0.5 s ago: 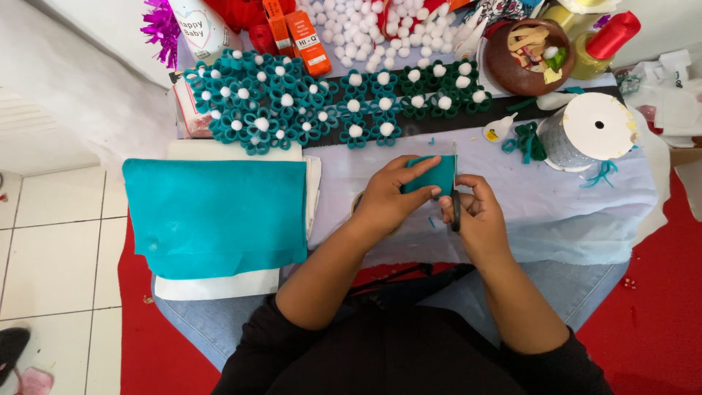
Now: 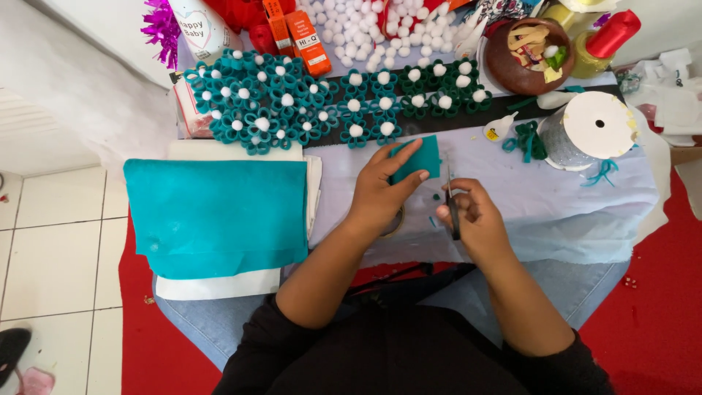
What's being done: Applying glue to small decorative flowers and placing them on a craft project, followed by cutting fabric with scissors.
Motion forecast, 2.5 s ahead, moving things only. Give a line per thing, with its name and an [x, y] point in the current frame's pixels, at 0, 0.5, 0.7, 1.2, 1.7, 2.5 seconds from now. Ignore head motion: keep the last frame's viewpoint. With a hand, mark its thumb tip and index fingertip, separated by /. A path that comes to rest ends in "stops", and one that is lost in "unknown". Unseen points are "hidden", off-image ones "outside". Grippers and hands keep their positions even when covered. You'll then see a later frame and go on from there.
black-handled scissors: [451, 199] [448, 196] [449, 196] [446, 195] [456, 190] [436, 197]
right hand: [437, 208]/[447, 188] [435, 203]/[441, 185] [434, 202]/[441, 186] [434, 202]/[440, 186] [442, 196]/[449, 183] [423, 209]/[432, 191]

